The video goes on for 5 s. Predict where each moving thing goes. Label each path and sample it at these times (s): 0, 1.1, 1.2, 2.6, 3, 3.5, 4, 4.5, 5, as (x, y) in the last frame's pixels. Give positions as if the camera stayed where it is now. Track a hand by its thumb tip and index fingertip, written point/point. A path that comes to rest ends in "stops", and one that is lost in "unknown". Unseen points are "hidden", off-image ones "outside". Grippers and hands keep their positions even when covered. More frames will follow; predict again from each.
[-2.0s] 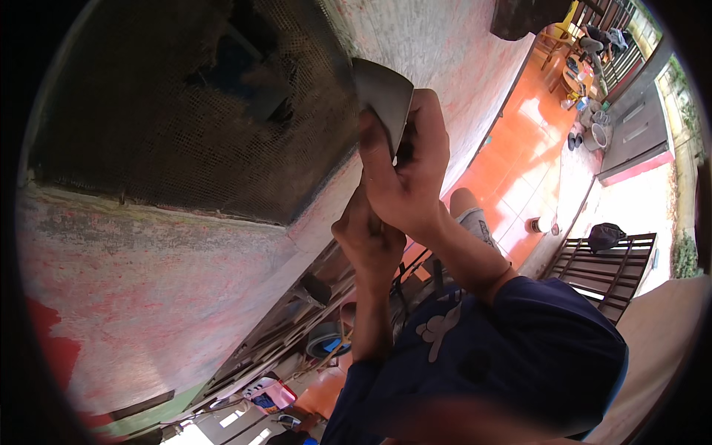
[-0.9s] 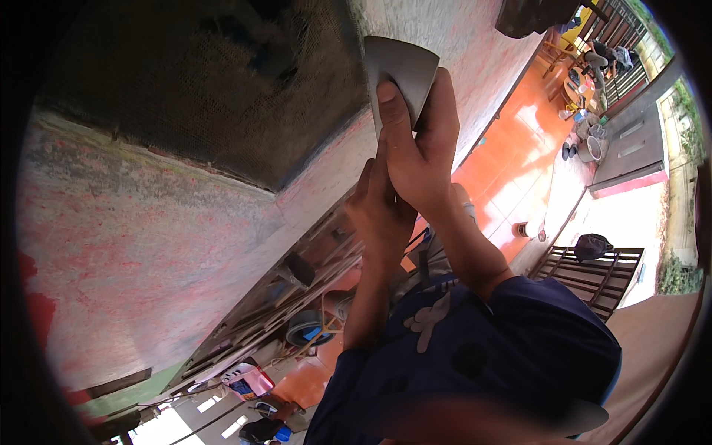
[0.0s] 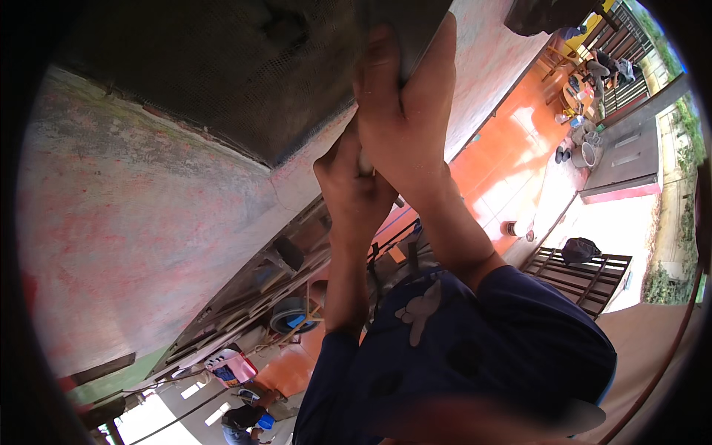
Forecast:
metal putty knife with wooden handle: (406, 44) (407, 100) (396, 84) (378, 102) (376, 105) (382, 101) (385, 89) (390, 76) (370, 76)
left hand: (398, 149)/(375, 112) (399, 167)/(380, 135) (392, 163)/(370, 135) (393, 171)/(365, 150) (395, 174)/(365, 156) (399, 173)/(372, 150) (397, 169)/(363, 136) (391, 167)/(356, 123) (400, 163)/(358, 138)
right hand: (380, 38)/(396, 20) (381, 91)/(389, 82) (373, 86)/(383, 71) (372, 96)/(377, 68) (367, 102)/(366, 73) (376, 95)/(383, 68) (371, 87)/(380, 69) (366, 73)/(379, 56) (372, 68)/(388, 60)

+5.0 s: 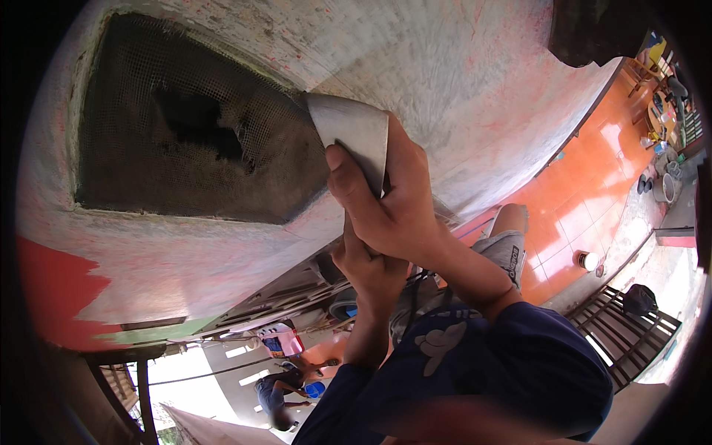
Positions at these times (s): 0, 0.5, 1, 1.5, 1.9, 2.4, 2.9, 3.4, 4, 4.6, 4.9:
metal putty knife with wooden handle: (359, 148) (346, 137) (359, 153) (360, 136) (353, 136) (339, 132) (325, 126) (330, 97) (322, 113) (319, 100) (319, 105)
left hand: (403, 225)/(363, 198) (412, 236)/(400, 207) (271, 112)/(287, 135) (272, 98)/(282, 131) (273, 97)/(287, 124) (272, 117)/(283, 116) (269, 121)/(279, 116) (273, 110)/(290, 132) (285, 116)/(295, 119) (241, 76)/(278, 132) (230, 58)/(270, 122)
right hand: (334, 162)/(352, 149) (331, 148)/(328, 117) (388, 157)/(322, 109) (392, 135)/(320, 93) (367, 142)/(322, 97) (351, 147)/(306, 85) (371, 143)/(296, 75) (346, 124)/(325, 89) (342, 134)/(322, 97) (348, 111)/(314, 71) (347, 114)/(304, 69)

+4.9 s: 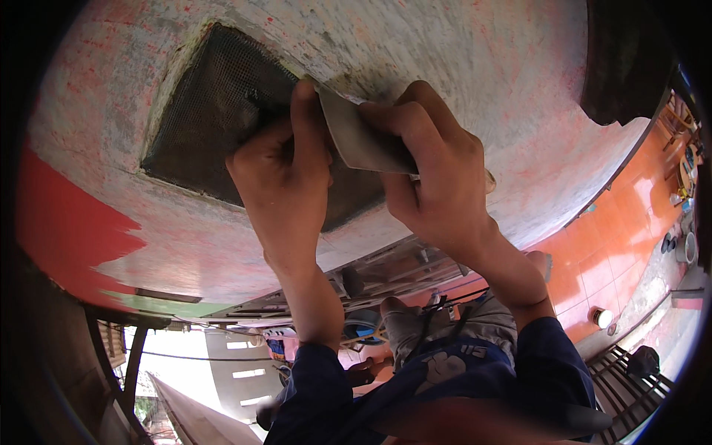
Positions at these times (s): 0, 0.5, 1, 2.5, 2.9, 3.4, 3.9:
metal putty knife with wooden handle: (375, 140) (368, 142) (363, 119) (345, 93) (335, 78) (449, 214) (418, 192)
left hand: (308, 87)/(331, 145) (299, 97)/(328, 147) (300, 97)/(339, 143) (298, 73)/(312, 126) (326, 139)/(329, 118) (439, 268)/(424, 227) (410, 250)/(394, 215)
right hand: (395, 151)/(368, 111) (375, 153)/(368, 129) (385, 129)/(361, 104) (323, 99)/(341, 106) (310, 82)/(320, 80) (447, 255)/(505, 159) (390, 175)/(392, 199)

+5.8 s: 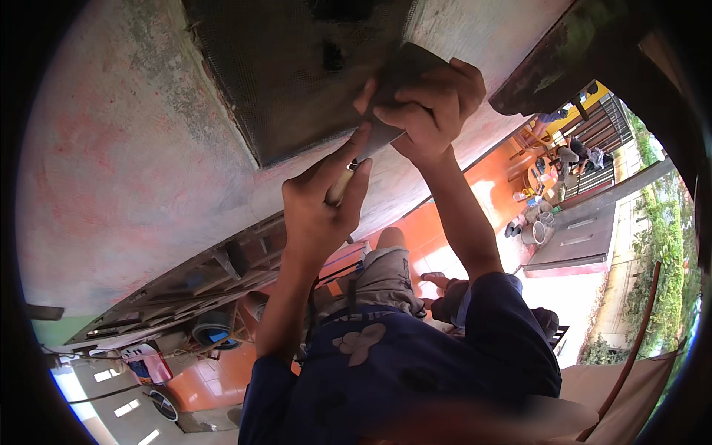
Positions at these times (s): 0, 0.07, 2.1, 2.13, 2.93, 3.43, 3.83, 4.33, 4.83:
metal putty knife with wooden handle: (392, 109) (392, 107) (389, 99) (390, 102) (393, 61) (402, 61) (408, 56) (395, 46) (407, 54)
left hand: (364, 167)/(366, 130) (363, 163)/(365, 126) (364, 158)/(359, 124) (369, 159)/(365, 124) (358, 132)/(353, 92) (372, 127)/(377, 82) (372, 119)/(373, 77) (360, 123)/(364, 79) (367, 129)/(370, 85)
right hand: (375, 87)/(385, 115) (374, 84)/(386, 112) (378, 80)/(383, 100) (379, 81)/(385, 100) (378, 63)/(388, 64) (382, 64)/(391, 61) (388, 44)/(398, 52) (384, 35)/(390, 47) (383, 34)/(399, 56)

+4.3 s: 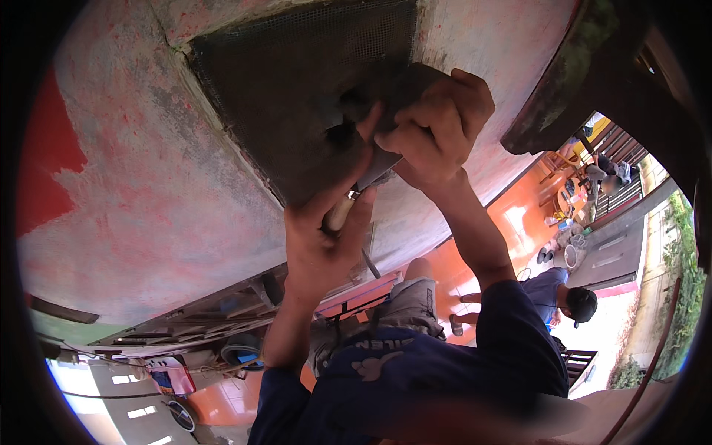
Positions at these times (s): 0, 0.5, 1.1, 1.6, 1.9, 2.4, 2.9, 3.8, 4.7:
metal putty knife with wooden handle: (394, 128) (405, 133) (412, 118) (408, 95) (405, 95) (406, 95) (426, 101) (417, 98) (428, 97)
left hand: (370, 196)/(371, 159) (377, 199)/(377, 163) (388, 180)/(388, 141) (381, 181)/(378, 140) (378, 172)/(376, 132) (378, 166)/(373, 124) (396, 171)/(393, 124) (387, 173)/(386, 121) (404, 176)/(399, 125)
right hand: (384, 118)/(388, 133) (385, 115)/(397, 138) (377, 109)/(398, 127) (381, 79)/(401, 100) (385, 91)/(399, 105) (379, 92)/(395, 98) (394, 91)/(412, 110) (376, 99)/(414, 104) (393, 93)/(419, 106)

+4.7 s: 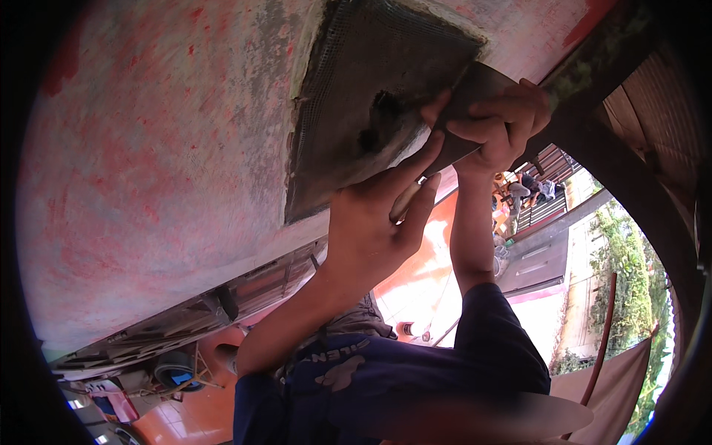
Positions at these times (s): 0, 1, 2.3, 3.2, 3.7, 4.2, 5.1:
left hand: (426, 182)/(435, 138) (413, 189)/(418, 150) (414, 178)/(422, 134) (420, 186)/(432, 139) (427, 186)/(440, 134) (429, 194)/(435, 150) (419, 192)/(431, 141)
right hand: (427, 108)/(452, 124) (498, 123)/(476, 99) (484, 88)/(515, 89) (484, 97)/(512, 90) (494, 94)/(508, 93) (488, 115)/(513, 109) (477, 101)/(512, 90)

